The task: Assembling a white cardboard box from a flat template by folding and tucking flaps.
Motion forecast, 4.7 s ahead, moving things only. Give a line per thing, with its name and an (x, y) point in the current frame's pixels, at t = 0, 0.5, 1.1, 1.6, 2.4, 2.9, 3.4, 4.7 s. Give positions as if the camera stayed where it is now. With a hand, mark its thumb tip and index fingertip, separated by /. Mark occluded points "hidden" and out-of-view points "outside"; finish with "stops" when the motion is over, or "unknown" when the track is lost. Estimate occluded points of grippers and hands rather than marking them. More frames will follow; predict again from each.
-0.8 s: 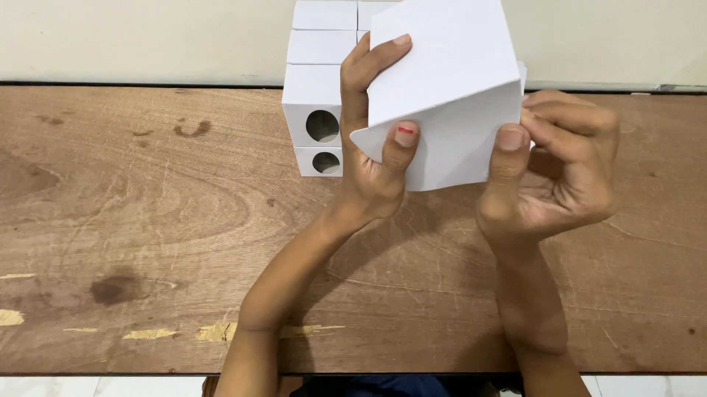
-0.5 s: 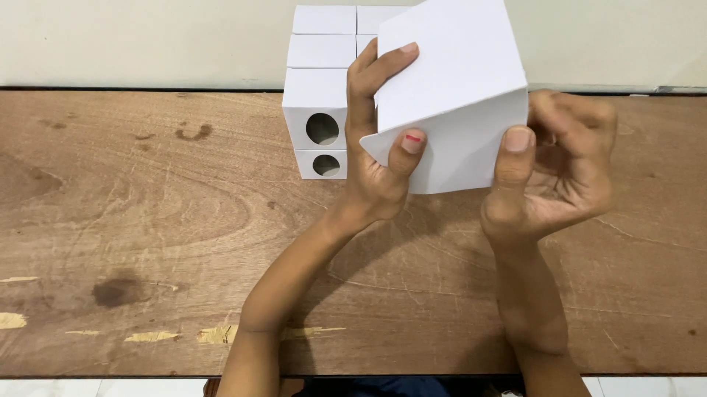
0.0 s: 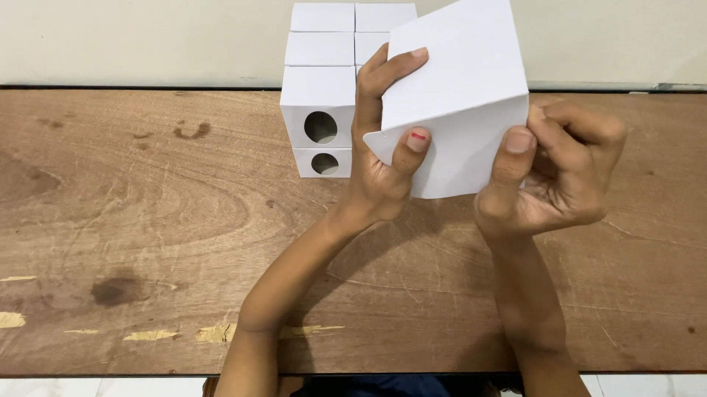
white cardboard box with round hole: (456, 99) (411, 84) (414, 90) (392, 82) (429, 88) (437, 90) (459, 92) (513, 86)
left hand: (418, 133)/(415, 59) (357, 115)/(358, 42) (365, 129)/(365, 45) (333, 112)/(335, 32) (389, 108)/(386, 39) (405, 117)/(396, 49) (432, 134)/(419, 60) (423, 129)/(410, 75)
right hand: (519, 128)/(527, 114) (493, 123)/(497, 103) (490, 137)/(493, 135) (483, 129)/(484, 120) (504, 113)/(507, 116) (504, 111)/(511, 104) (527, 115)/(535, 109) (509, 138)/(569, 40)

